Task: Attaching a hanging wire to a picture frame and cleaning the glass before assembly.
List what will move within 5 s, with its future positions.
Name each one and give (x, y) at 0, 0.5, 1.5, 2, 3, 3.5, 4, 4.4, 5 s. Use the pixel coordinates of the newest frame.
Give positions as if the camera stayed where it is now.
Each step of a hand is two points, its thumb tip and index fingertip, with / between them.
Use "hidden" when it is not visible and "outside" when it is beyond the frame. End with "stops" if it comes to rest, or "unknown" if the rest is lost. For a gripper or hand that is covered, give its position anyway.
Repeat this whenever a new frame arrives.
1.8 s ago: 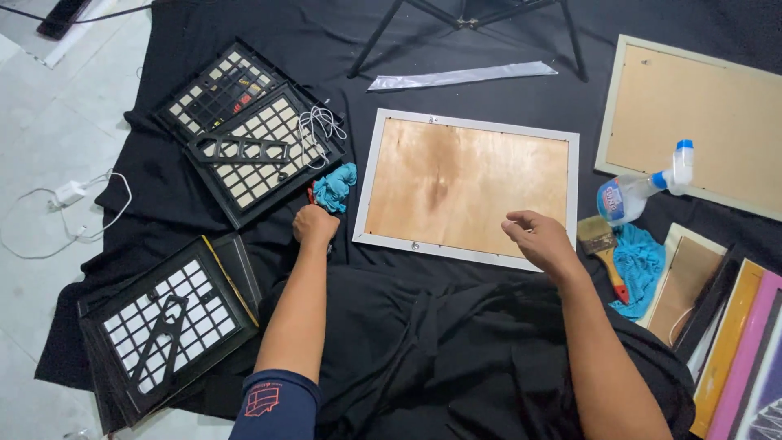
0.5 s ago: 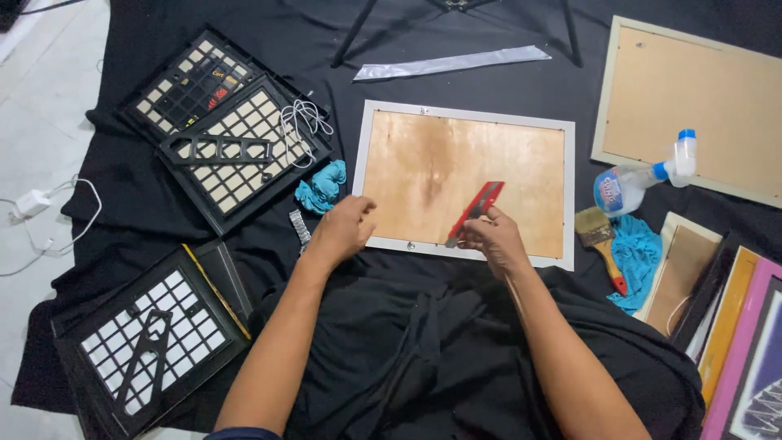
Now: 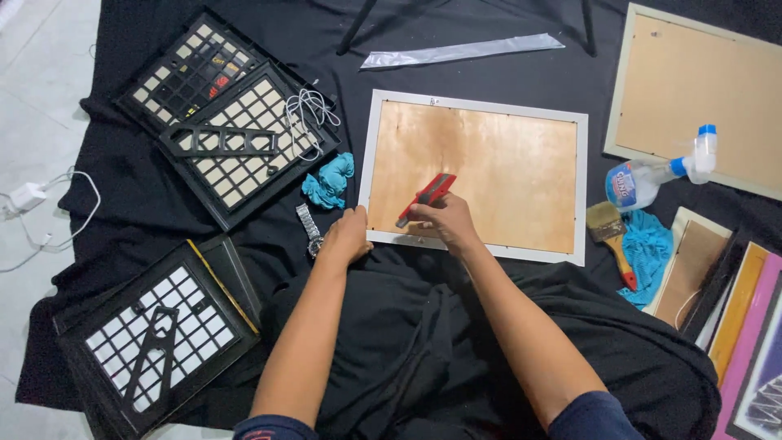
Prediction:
red utility knife: (426, 199) (394, 198) (502, 214) (612, 249) (648, 313) stops
left hand: (369, 247)/(361, 225) (374, 242)/(367, 221) (375, 243)/(372, 230) (381, 242)/(369, 226) (373, 216)/(363, 222) (378, 207)/(362, 218) (406, 222)/(404, 219) (448, 240)/(446, 234) (452, 243)/(449, 239)
right hand: (407, 210)/(416, 199) (390, 211)/(393, 205) (481, 207)/(487, 199) (579, 255)/(589, 239) (574, 239)/(589, 250) (595, 216)/(606, 232) (621, 220)/(621, 236) (608, 225)/(605, 239) (501, 241)/(511, 210)

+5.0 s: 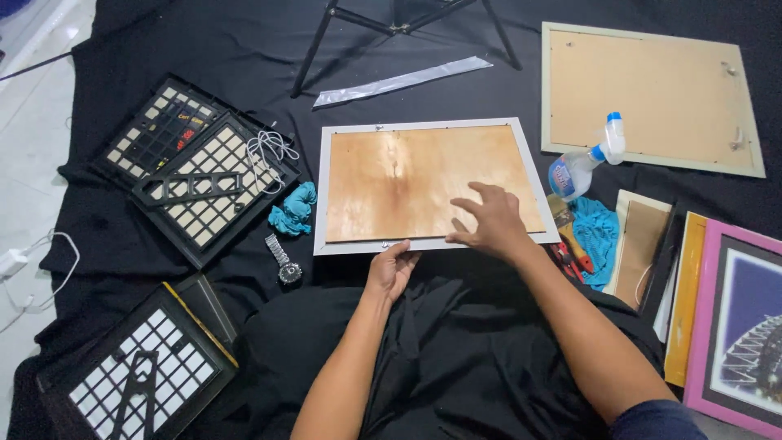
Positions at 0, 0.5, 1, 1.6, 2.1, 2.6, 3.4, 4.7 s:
white picture frame with glass: (430, 183) (429, 186) (428, 186) (426, 185) (425, 192) (429, 196) (419, 201) (425, 182)
wooden backing board: (430, 182) (429, 184) (428, 185) (425, 182) (427, 174) (431, 176) (422, 166) (131, 249)
grey paper sheet: hidden hidden hidden hidden (418, 232) (413, 237) (414, 230) (425, 182)
left hand: (409, 241)/(407, 239) (409, 243)/(408, 241) (409, 245)/(406, 241) (405, 238)/(404, 237) (393, 239)/(394, 243) (393, 238)/(389, 252) (406, 242)/(405, 254) (154, 339)/(146, 325)
right hand: (448, 230)/(454, 202) (458, 212)/(458, 202) (445, 236)/(451, 216) (443, 224)/(450, 215) (447, 212)/(449, 204) (463, 204)/(448, 195) (467, 196)/(442, 192) (472, 209)/(514, 200)

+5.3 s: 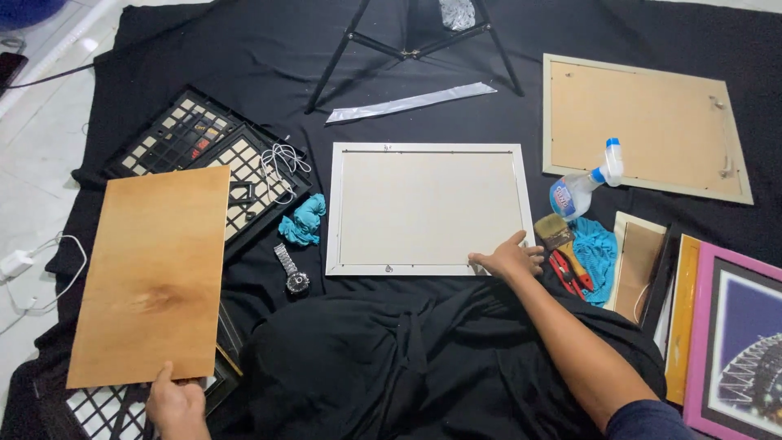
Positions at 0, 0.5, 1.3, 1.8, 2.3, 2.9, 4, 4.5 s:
grey paper sheet: (429, 208) (436, 208) (436, 208) (436, 208) (440, 209) (438, 203) (450, 197) (455, 197)
left hand: (161, 365)/(163, 359) (262, 291)/(236, 279) (410, 255)/(359, 238) (411, 260)/(360, 240) (410, 262)/(362, 240) (423, 268)/(373, 235) (383, 247)/(372, 228) (376, 241)/(361, 226)
right hand: (472, 256)/(526, 233) (467, 258)/(513, 233) (475, 254)/(518, 225) (470, 256)/(515, 230) (473, 258)/(510, 232) (480, 237)/(521, 234) (527, 209)/(545, 224) (531, 216)/(533, 208)

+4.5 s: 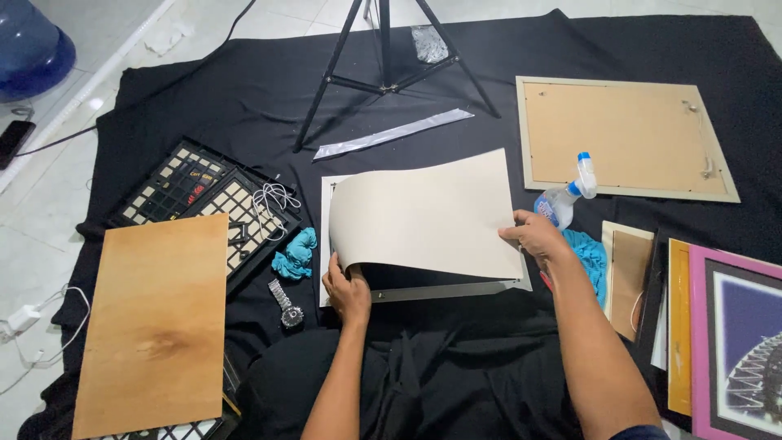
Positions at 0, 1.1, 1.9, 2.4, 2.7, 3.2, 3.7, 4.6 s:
grey paper sheet: (425, 220) (412, 183) (399, 98) (422, 99) (417, 89) (403, 100) stops
left hand: (351, 269)/(337, 256) (356, 255)/(355, 252) (387, 240)/(374, 221) (380, 241)/(369, 225) (380, 240)/(370, 224) (378, 238)/(367, 224) (417, 269)/(407, 249) (327, 278)/(319, 269)
right hand: (501, 232)/(503, 225) (506, 217)/(508, 211) (482, 128)/(484, 126) (494, 120)/(491, 118) (486, 116)/(487, 121) (486, 173)/(492, 160) (562, 280)/(574, 285) (572, 300)/(586, 295)

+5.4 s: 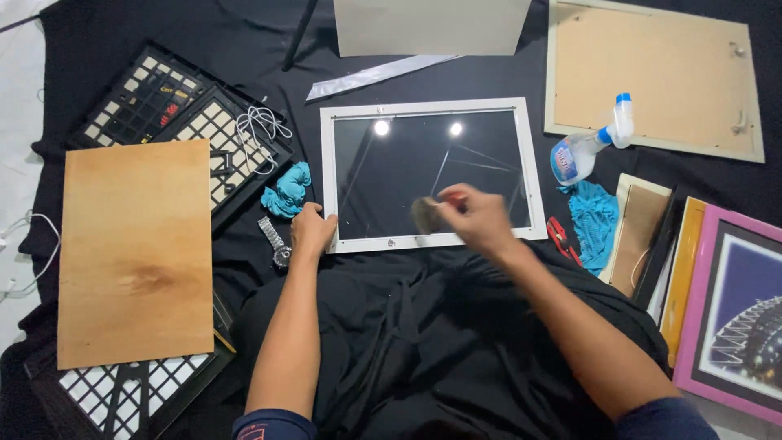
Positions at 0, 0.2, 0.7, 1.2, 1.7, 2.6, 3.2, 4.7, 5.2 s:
paintbrush with red-tipped handle: (437, 209) (386, 214) (474, 200) (515, 194) (522, 153) (521, 161) (521, 199) (525, 146) (529, 133)
right hand: (443, 206)/(441, 196) (390, 213)/(390, 205) (486, 192)/(484, 190) (528, 189)/(524, 184) (531, 164)/(525, 154) (525, 162)/(523, 156) (525, 188)/(523, 185) (530, 148)/(531, 143) (528, 142)/(531, 133)

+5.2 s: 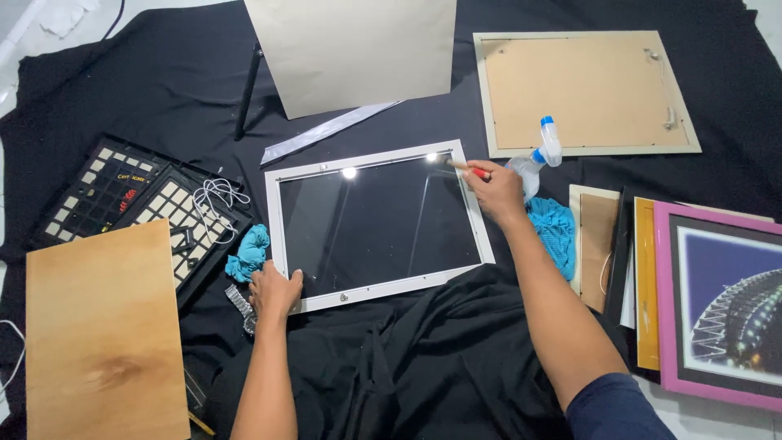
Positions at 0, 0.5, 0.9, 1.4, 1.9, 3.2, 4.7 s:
paintbrush with red-tipped handle: (464, 169) (460, 226) (455, 233) (440, 237) (425, 236) (393, 248) (298, 174)
right hand: (467, 175)/(469, 166) (458, 201)/(462, 206) (449, 213)/(455, 215) (434, 223)/(439, 225) (423, 222)/(427, 218) (398, 236)/(397, 230) (303, 179)/(305, 171)

